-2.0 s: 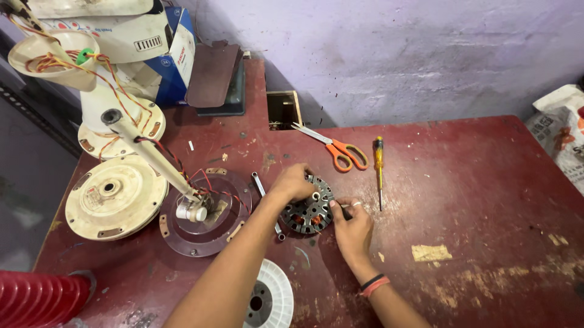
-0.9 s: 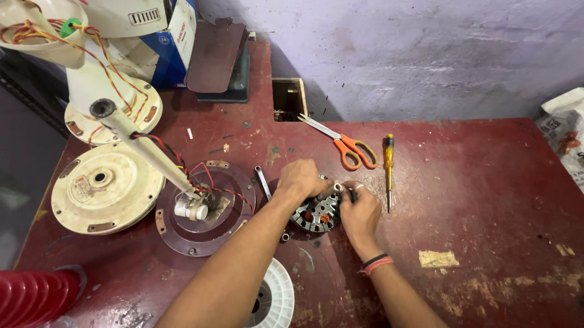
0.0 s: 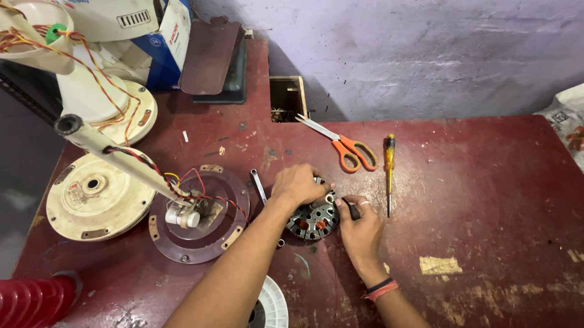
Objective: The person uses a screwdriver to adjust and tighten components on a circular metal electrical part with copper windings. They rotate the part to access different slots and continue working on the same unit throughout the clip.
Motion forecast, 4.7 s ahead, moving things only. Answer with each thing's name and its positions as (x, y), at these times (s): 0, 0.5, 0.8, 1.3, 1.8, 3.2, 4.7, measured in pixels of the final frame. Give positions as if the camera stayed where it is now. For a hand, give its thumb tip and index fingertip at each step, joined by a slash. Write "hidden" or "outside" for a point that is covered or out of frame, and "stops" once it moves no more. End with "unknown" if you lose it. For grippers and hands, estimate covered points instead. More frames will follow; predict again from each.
round metal stator with copper windings: (311, 212) (309, 212) (307, 209) (307, 207) (307, 201) (304, 202) (305, 208)
small dark folded sandpaper strip: (352, 210) (350, 209) (347, 208) (342, 196) (352, 196) (336, 198) hidden
left hand: (332, 189)/(320, 178) (330, 188)/(315, 176) (327, 186)/(313, 174) (325, 183)/(312, 171) (325, 180)/(311, 168) (324, 179)/(312, 170) (327, 182)/(316, 176)
right hand: (342, 201)/(348, 199) (336, 199)/(339, 199) (332, 199)/(337, 200) (353, 203)/(350, 176) (344, 197)/(353, 193) (326, 211)/(330, 188) (316, 216)/(331, 189)

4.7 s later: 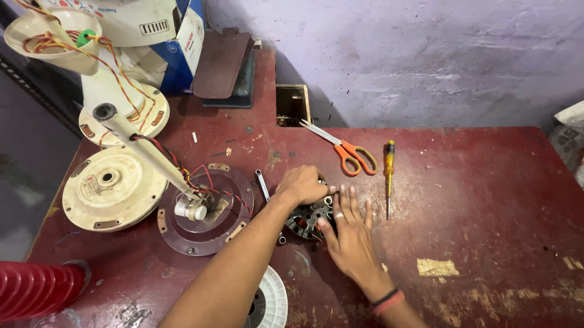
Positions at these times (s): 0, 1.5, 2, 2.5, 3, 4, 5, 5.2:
small dark folded sandpaper strip: hidden hidden (336, 232) (334, 230) (339, 236) (350, 247) (344, 246) (350, 240)
left hand: (333, 189)/(322, 182) (331, 184)/(325, 182) (333, 182)/(326, 181) (334, 182)/(328, 180) (332, 181)/(328, 180) (329, 179)/(323, 178) stops
right hand: (321, 221)/(337, 195) (322, 242)/(340, 211) (324, 226)/(341, 198) (323, 229)/(341, 202) (321, 244)/(337, 216) (340, 240)/(344, 223) (330, 236)/(333, 226) (333, 231)/(335, 221)

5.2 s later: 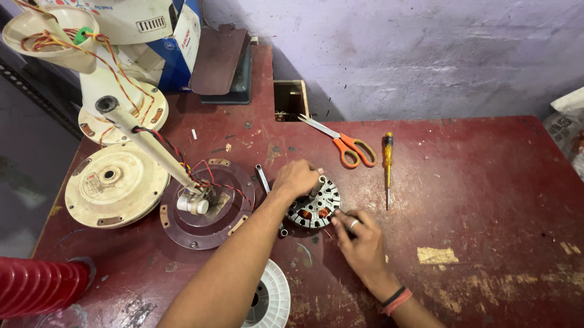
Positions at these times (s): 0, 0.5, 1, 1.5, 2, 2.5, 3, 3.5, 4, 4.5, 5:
small dark folded sandpaper strip: (349, 232) (345, 239) (344, 236) (339, 238) (337, 241) (336, 244) (343, 232) (354, 214) (352, 219) (349, 232) (351, 218)
left hand: (323, 171)/(316, 172) (323, 172)/(317, 172) (322, 172)/(316, 172) (321, 171)/(315, 172) (322, 172)/(315, 172) (322, 171)/(314, 173) (322, 172)/(313, 175) (331, 188)/(310, 180) stops
right hand: (332, 225)/(334, 214) (332, 225)/(332, 219) (332, 223)/(333, 215) (330, 224)/(329, 218) (327, 226)/(328, 223) (328, 228)/(327, 226) (334, 218)/(334, 216) (341, 207)/(344, 207) (341, 210)/(343, 210) (341, 219)/(339, 214) (341, 212)/(341, 208)

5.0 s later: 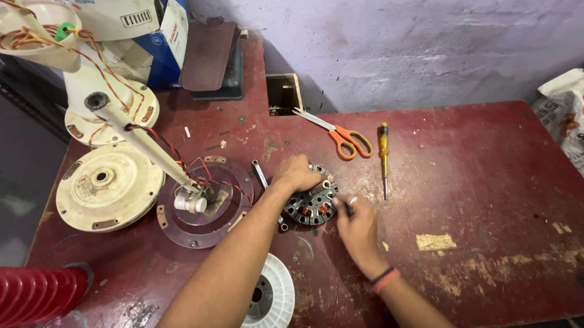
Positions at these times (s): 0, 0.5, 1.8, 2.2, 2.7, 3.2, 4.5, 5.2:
small dark folded sandpaper strip: (348, 210) (349, 219) (341, 218) (342, 224) (348, 201) (343, 219) (341, 219) (324, 234)
right hand: (337, 204)/(337, 199) (337, 205)/(341, 203) (333, 203)/(340, 208) (332, 204)/(339, 210) (337, 200)/(343, 206) (333, 202)/(340, 205) (327, 211)/(331, 216) (313, 220)/(317, 224)

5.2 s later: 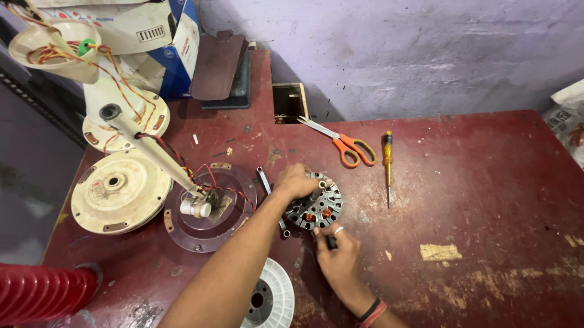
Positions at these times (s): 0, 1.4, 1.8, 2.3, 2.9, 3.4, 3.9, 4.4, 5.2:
round metal stator with copper windings: (313, 201) (319, 192) stops
small dark folded sandpaper strip: (331, 242) (352, 214) (338, 228) (339, 228) (354, 212) (354, 213) (353, 212) (352, 212) (341, 220)
left hand: (327, 183)/(310, 177) (325, 168)/(302, 170) stops
right hand: (320, 228)/(324, 232) (334, 208)/(337, 213) (330, 212)/(335, 216) (331, 213)/(334, 217) (337, 208)/(341, 212) (335, 210)/(339, 214) (334, 209)/(339, 215) (335, 211)/(336, 215) (329, 209)/(334, 213)

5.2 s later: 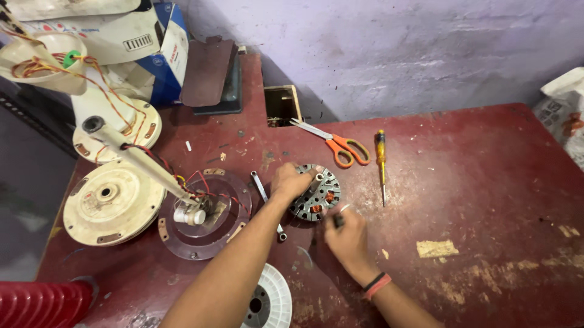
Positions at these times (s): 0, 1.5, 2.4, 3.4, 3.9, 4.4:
small dark folded sandpaper strip: (338, 220) (337, 222) (350, 209) stops

